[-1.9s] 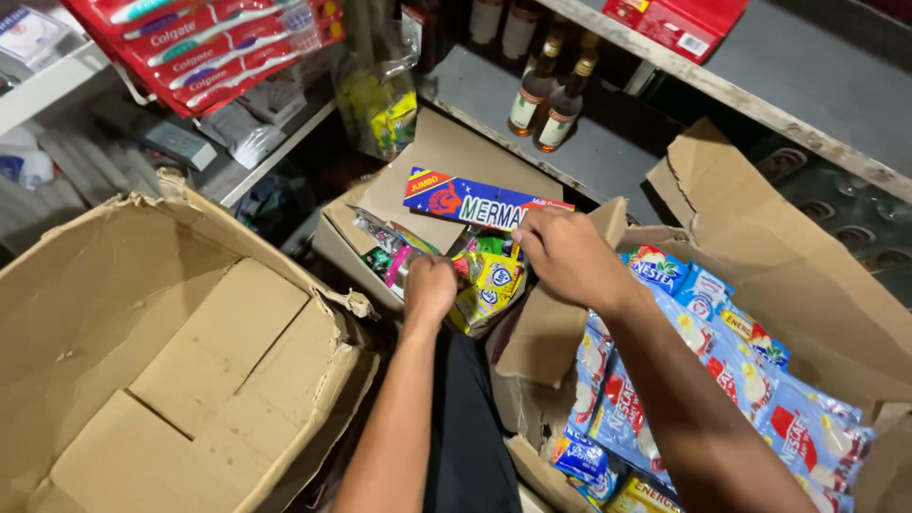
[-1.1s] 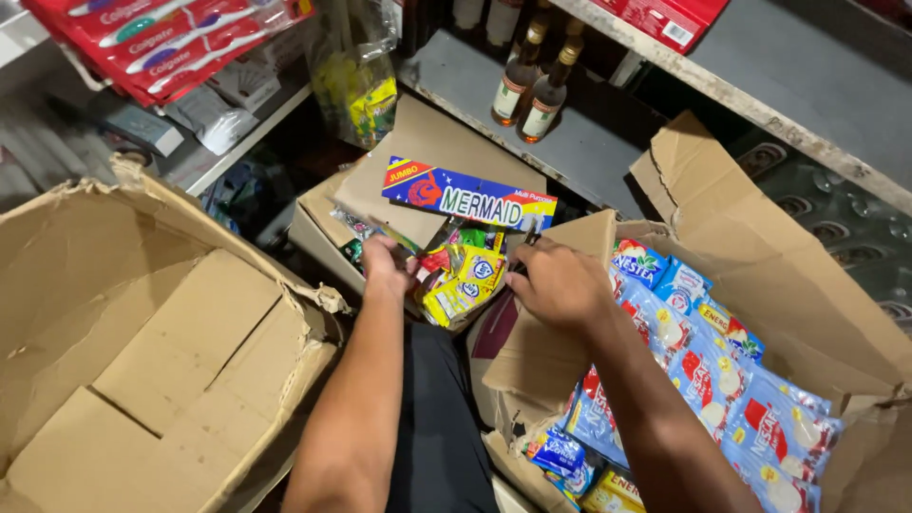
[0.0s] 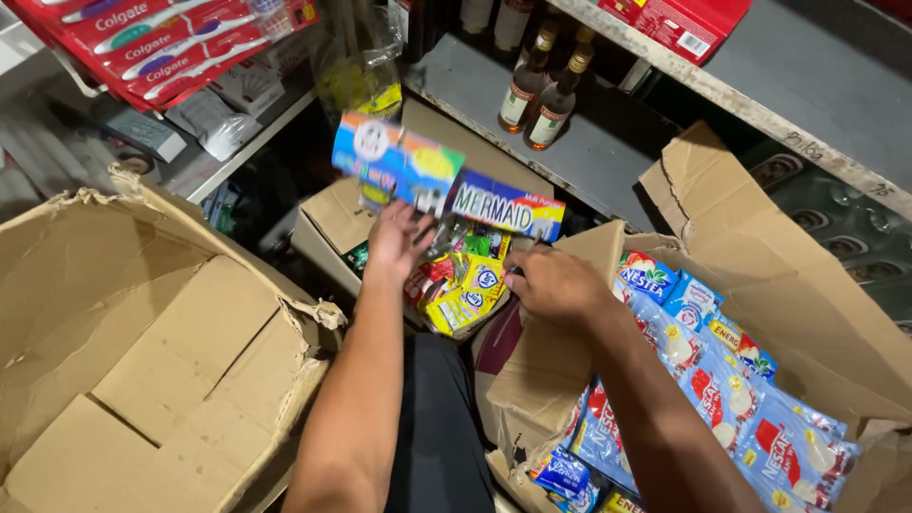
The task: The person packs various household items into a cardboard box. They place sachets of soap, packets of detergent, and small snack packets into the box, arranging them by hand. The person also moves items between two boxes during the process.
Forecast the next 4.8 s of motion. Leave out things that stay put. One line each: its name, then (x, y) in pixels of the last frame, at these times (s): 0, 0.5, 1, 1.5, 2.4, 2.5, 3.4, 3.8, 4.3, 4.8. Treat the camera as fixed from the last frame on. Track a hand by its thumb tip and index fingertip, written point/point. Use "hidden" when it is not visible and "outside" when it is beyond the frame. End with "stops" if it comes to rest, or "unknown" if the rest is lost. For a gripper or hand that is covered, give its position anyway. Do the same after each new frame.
white and pink Dove sachet strip: (394, 258) (394, 258) (394, 258) (417, 261) (439, 281) (435, 277) (434, 247) (435, 245) (440, 260) (421, 297)
toy pack with colorful blue header card: (398, 167) (391, 206) stops
yellow and red sachet strip: (467, 292) (459, 304) (459, 308) (466, 310) (459, 322) stops
left hand: (409, 210)/(408, 193) (403, 285)/(383, 266) (413, 278)/(400, 270) (428, 279)/(425, 276) (438, 248)/(435, 246) (438, 245)/(432, 240) (446, 302)/(450, 280) (442, 309)/(442, 274) (448, 291)/(455, 299) (376, 248)/(430, 239)
right hand: (511, 276)/(510, 263) (490, 286)/(491, 271) (479, 293)/(482, 274) (467, 291)/(467, 274) (451, 298)/(466, 283) (462, 304)/(469, 281) (463, 259)/(474, 253) (465, 254)/(477, 244) (465, 265)/(470, 251) (451, 322)/(438, 300)

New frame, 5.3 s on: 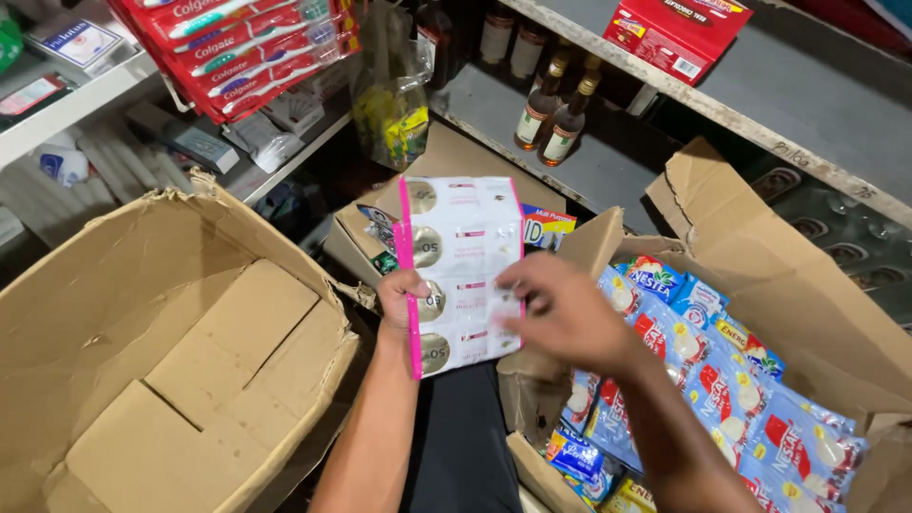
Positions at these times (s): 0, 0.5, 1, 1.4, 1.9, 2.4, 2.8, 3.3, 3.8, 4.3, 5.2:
white and pink Dove sachet strip: (462, 274) (550, 291) (629, 292) (647, 312) (607, 325) (590, 282) (632, 293) (742, 327) outside outside outside
left hand: (420, 289)/(435, 268) (484, 258)/(524, 245) (507, 252)/(563, 240) (486, 236)/(545, 204) (515, 240)/(585, 219) (549, 260)/(587, 234) (560, 265)/(578, 235) (625, 286)/(631, 255) (823, 377)/(819, 336) outside outside
right hand: (497, 340)/(494, 291) (598, 245)/(588, 220) (715, 263)/(711, 220) (827, 328)/(804, 267) (647, 333)/(659, 268) (649, 367)/(643, 311) (729, 348)/(709, 309) (803, 379)/(827, 341) outside outside outside

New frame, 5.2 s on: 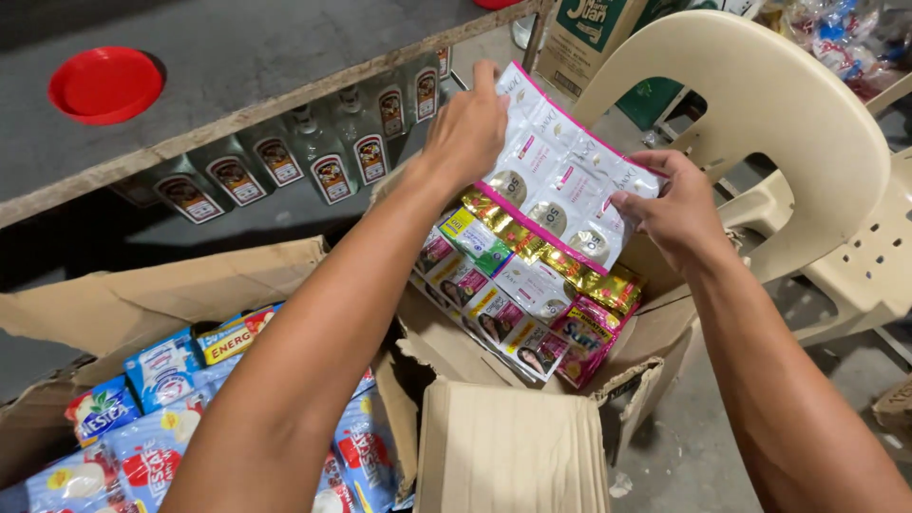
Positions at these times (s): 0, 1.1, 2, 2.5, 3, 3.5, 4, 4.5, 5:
white and pink Dove sachet strip: (563, 171) (530, 236) (521, 238) (518, 233) (516, 232) (504, 226) (523, 219) (532, 248) (566, 203)
left hand: (506, 95)/(492, 79) (489, 186)/(498, 183) (493, 230)/(485, 193) (491, 222)/(498, 202) (474, 240)/(479, 197) (445, 241)/(445, 234) (448, 223)/(461, 204) (509, 236)/(518, 215) (525, 193)/(544, 172)
right hand: (612, 195)/(630, 161) (579, 257)/(568, 253) (566, 254)/(566, 260) (550, 255)/(568, 240) (570, 275)/(567, 245) (541, 255)/(552, 271) (557, 219)/(552, 210) (564, 228)/(549, 218) (621, 161)/(614, 146)

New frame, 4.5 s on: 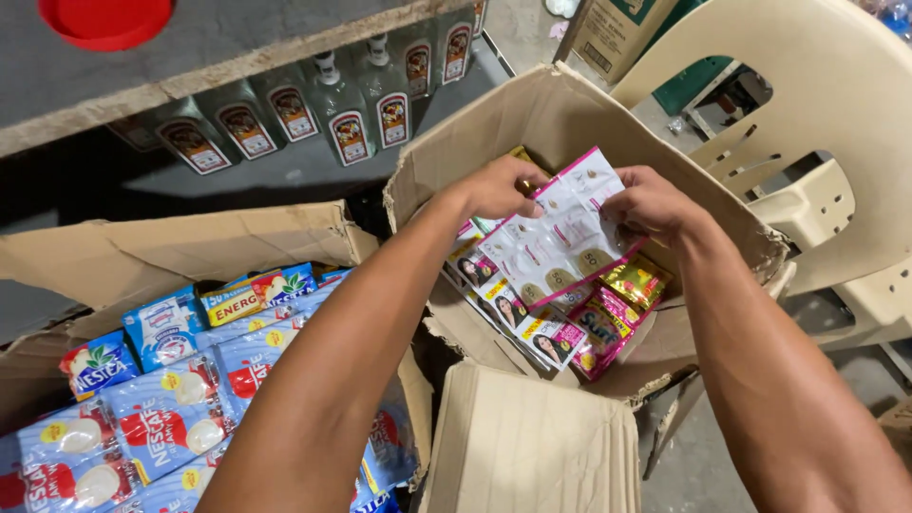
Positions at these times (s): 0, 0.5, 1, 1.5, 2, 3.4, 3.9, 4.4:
white and pink Dove sachet strip: (563, 231) (616, 182) (620, 186) (586, 218) (580, 210) (636, 120) (638, 122) (628, 106)
left hand: (539, 215)/(552, 191) (566, 167)/(592, 143) (563, 215)/(560, 170) (534, 233)/(554, 211) (555, 210)/(562, 196) (562, 182)/(576, 137) (566, 171)/(565, 171) (568, 144)/(577, 121)
right hand: (603, 211)/(587, 198) (696, 137)/(689, 118) (677, 140)/(666, 130) (637, 182)/(624, 170) (630, 175)/(621, 152) (753, 50)/outside (771, 35)/(768, 1) (755, 33)/(764, 1)

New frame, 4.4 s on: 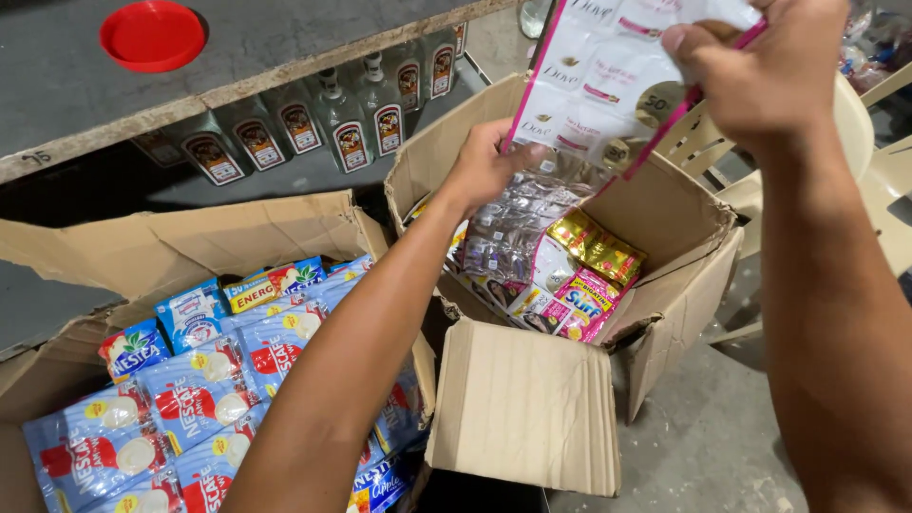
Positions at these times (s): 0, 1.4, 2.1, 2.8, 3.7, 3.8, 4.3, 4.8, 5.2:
white and pink Dove sachet strip: (591, 114) (531, 162) (554, 198) (546, 179) (529, 213) (519, 202) (517, 205) (521, 190) (519, 163)
left hand: (545, 151)/(552, 132) (503, 88)/(484, 86) (524, 165)/(514, 127) (565, 101)/(554, 92) (493, 203)/(493, 198) (486, 192)/(485, 187) (484, 203)/(488, 195) (492, 200)/(497, 195) (502, 169)/(502, 171)
right hand: (682, 48)/(684, 23) (556, 191)/(545, 185) (601, 170)/(577, 141) (574, 159)/(583, 131) (565, 187)/(569, 187) (559, 183)/(568, 187) (540, 206)/(547, 205) (535, 199)/(545, 209) (497, 208)/(495, 210)

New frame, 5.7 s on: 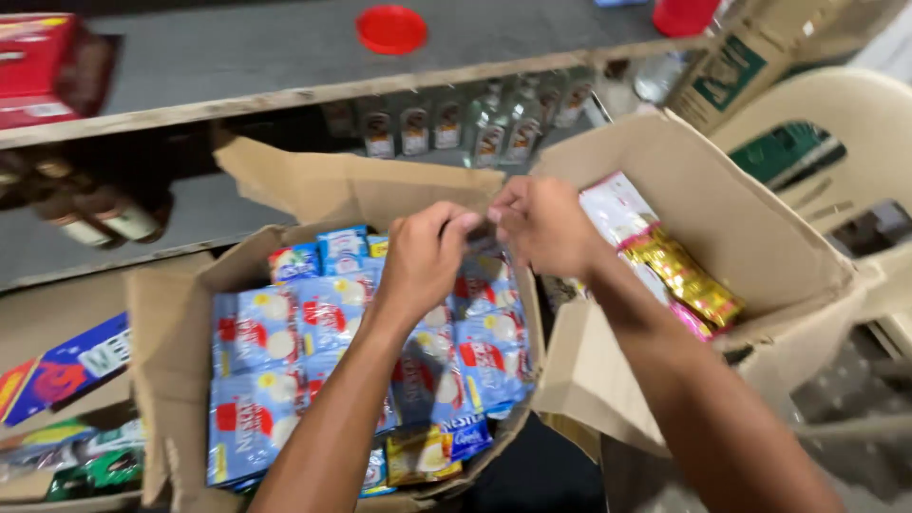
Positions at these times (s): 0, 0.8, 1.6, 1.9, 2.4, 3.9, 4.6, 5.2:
toy pack with colorful blue header card: (46, 445) (46, 445) (46, 445) (46, 445) (46, 445) (18, 429) (29, 435) (50, 456)
left hand: (474, 218)/(478, 221) (230, 392)/(225, 307) outside outside (117, 464)/(119, 455) (96, 456)/(99, 461) (95, 457)/(74, 462) (117, 451)/(111, 445)
right hand: (494, 217)/(496, 227) (260, 283)/(199, 301) outside outside (104, 425)/(113, 426) (114, 434)/(99, 428) (136, 434)/(143, 431) (153, 428)/(148, 431)

